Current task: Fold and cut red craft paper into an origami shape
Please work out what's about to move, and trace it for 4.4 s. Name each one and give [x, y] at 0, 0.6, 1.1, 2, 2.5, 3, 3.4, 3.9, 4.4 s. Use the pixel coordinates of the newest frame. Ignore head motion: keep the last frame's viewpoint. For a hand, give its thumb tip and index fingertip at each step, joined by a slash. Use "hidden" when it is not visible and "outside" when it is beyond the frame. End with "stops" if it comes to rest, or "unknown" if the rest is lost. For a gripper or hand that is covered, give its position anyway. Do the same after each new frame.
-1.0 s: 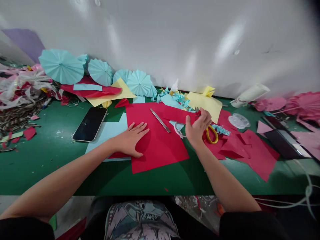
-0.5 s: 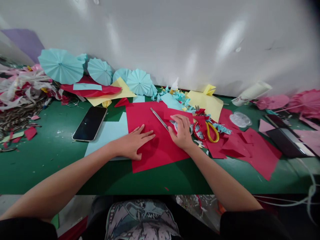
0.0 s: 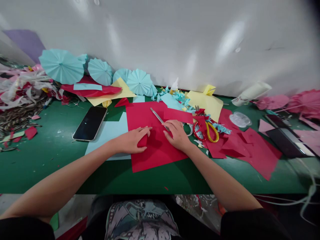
folded red paper: [151, 137] [150, 136] [143, 136] [142, 140] [141, 139] [143, 136] [138, 135] [144, 139] [147, 140]
silver pen: [160, 120] [160, 120] [160, 120] [160, 120] [160, 120] [160, 120] [159, 118] [172, 106] [182, 114]
left hand: [146, 147]/[149, 139] [149, 134]/[152, 125] [144, 130]/[141, 124] [149, 130]/[138, 132] [145, 123]/[135, 130] [132, 113]/[126, 121] [127, 116]/[128, 116] [138, 131]/[143, 134] [149, 147]/[152, 133]
right hand: [165, 131]/[161, 125] [164, 130]/[163, 132] [158, 138]/[156, 129] [157, 142]/[154, 139] [156, 142]/[155, 132] [167, 134]/[164, 140] [165, 132]/[158, 130] [182, 120]/[174, 116] [162, 147]/[156, 129]

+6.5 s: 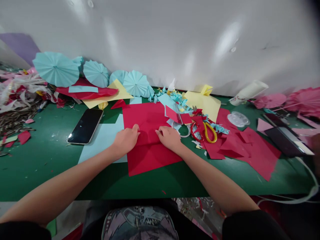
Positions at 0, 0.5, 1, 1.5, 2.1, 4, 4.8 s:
folded red paper: [147, 134] [149, 133] [151, 132] [154, 128] [156, 132] [150, 102] [169, 96]
left hand: [138, 133]/[136, 132] [146, 126]/[140, 124] [148, 123]/[147, 122] [154, 115]/[151, 123] [157, 112]/[156, 121] [132, 85]/[136, 97] [142, 113]/[141, 113]
right hand: [157, 131]/[159, 134] [156, 129]/[157, 130] [157, 128]/[158, 130] [158, 115]/[160, 117] [162, 115]/[161, 120] [155, 106]/[157, 106] [175, 102]/[178, 104]

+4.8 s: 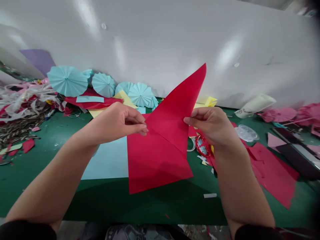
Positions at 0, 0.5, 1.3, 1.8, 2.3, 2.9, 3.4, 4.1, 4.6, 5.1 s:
folded red paper: [175, 113] [172, 117] [164, 132] [163, 132] [164, 135] [164, 139] [164, 143] [160, 148] [158, 151] [154, 155]
left hand: [147, 129]/[146, 129] [148, 126]/[148, 133] [156, 122]/[150, 131] [160, 125]/[154, 133] [162, 126]/[157, 134] [161, 127]/[149, 135] [161, 130]/[148, 137] [161, 128]/[156, 138] [163, 132]/[152, 141] [162, 136]/[149, 142]
right hand: [181, 119]/[184, 120] [180, 121]/[181, 123] [169, 126]/[173, 134] [167, 127]/[173, 130] [167, 125]/[169, 127] [168, 123]/[167, 123] [168, 122]/[169, 122] [163, 124]/[170, 131] [167, 121]/[172, 130] [166, 125]/[167, 121]

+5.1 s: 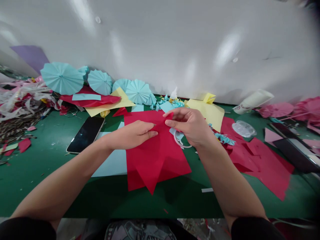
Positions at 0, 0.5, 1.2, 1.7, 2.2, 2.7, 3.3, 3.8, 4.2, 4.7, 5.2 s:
folded red paper: [151, 152] [148, 151] [147, 151] [147, 152] [146, 157] [145, 157] [145, 159] [145, 160] [164, 143] [166, 136] [168, 122]
left hand: [159, 132]/[146, 139] [160, 131]/[150, 138] [160, 131]/[149, 140] [161, 126]/[152, 136] [164, 129]/[157, 140] [164, 130]/[156, 143] [164, 133]/[153, 144] [163, 131]/[155, 143] [163, 133]/[148, 139] [160, 128]/[149, 138] [155, 116]/[146, 129]
right hand: [163, 121]/[164, 117] [158, 125]/[163, 121] [161, 123]/[162, 120] [160, 121]/[159, 116] [160, 125]/[161, 123] [161, 125]/[161, 120] [163, 121]/[164, 120] [160, 127]/[164, 128] [186, 100]/[187, 112] [175, 108]/[178, 113] [173, 110]/[173, 115]

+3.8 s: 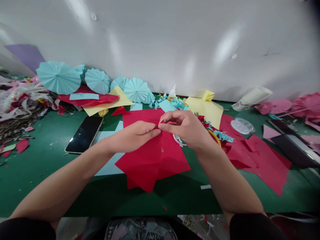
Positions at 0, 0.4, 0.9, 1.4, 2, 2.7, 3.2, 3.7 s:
folded red paper: [143, 159] [163, 141] [164, 134] [166, 120] [170, 113] [165, 114] [154, 126] [143, 114]
left hand: [161, 129]/[153, 142] [161, 131]/[146, 138] [158, 126]/[147, 136] [152, 115]/[144, 128] [151, 117]/[146, 128] [148, 117]/[141, 132] [155, 119]/[144, 131] [143, 104]/[138, 115]
right hand: [157, 125]/[162, 126] [183, 98]/[185, 109] [173, 106]/[176, 111] [171, 108]/[171, 113] [176, 104]/[176, 109] [168, 112]/[168, 118] [155, 127]/[169, 133] [159, 128]/[162, 132]

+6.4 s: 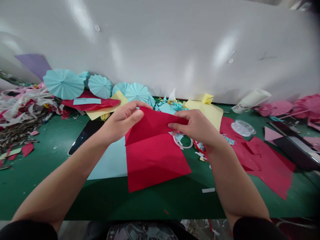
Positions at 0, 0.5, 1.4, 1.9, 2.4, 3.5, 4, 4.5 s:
folded red paper: [149, 124] [148, 121] [152, 120] [149, 119] [155, 147] [139, 128] [141, 129] [140, 126]
left hand: [148, 106]/[150, 111] [143, 107]/[140, 116] [140, 109]/[136, 115] [137, 105]/[131, 114] [152, 120]/[149, 116] [129, 108]/[124, 114] [131, 110]/[126, 114] [130, 105]/[129, 112]
right hand: [168, 123]/[170, 128] [172, 110]/[174, 111] [170, 108]/[174, 115] [186, 96]/[183, 103] [153, 134]/[170, 135] [145, 149]/[142, 129] [148, 149]/[143, 124] [150, 133]/[146, 125]

